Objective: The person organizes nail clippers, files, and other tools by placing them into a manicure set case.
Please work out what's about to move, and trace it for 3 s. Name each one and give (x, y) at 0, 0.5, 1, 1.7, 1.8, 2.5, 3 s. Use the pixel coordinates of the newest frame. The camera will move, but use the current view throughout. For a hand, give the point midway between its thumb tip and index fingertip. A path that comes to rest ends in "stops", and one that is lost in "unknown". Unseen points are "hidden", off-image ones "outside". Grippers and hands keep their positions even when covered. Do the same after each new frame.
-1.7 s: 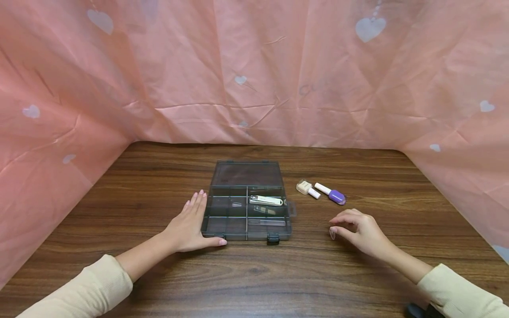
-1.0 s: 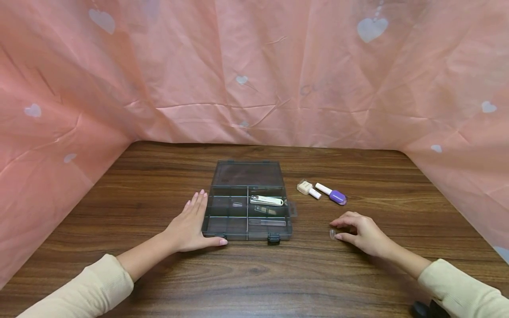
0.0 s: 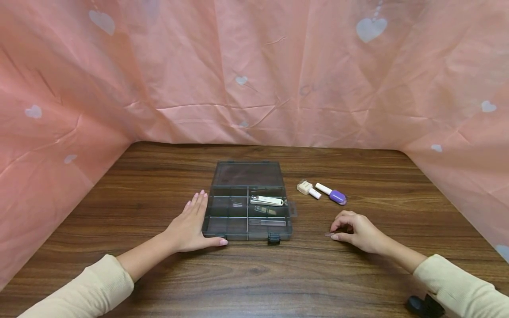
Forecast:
clear artificial nail tip: (329, 234) (329, 235) (326, 232) (309, 218) (305, 215) (274, 208) (256, 201)
right hand: (336, 236) (336, 236) (333, 233) (317, 219) (313, 218) (282, 209) (263, 201)

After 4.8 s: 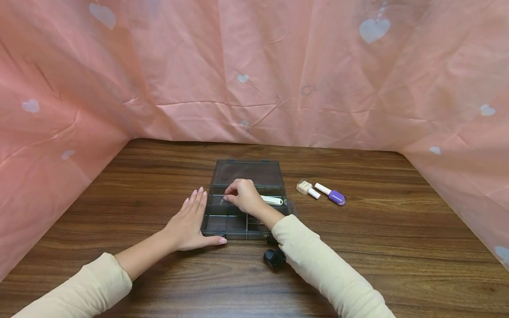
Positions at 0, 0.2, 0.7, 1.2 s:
right hand: (229, 197) (231, 194) (244, 193) (267, 204)

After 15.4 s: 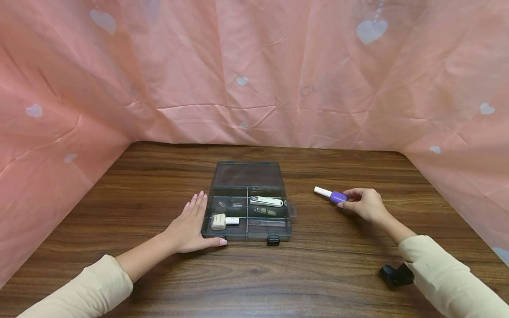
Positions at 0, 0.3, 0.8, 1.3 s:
purple nail polish bottle: (332, 196) (328, 194) (317, 195) (309, 198)
right hand: (346, 200) (342, 198) (332, 198) (324, 199)

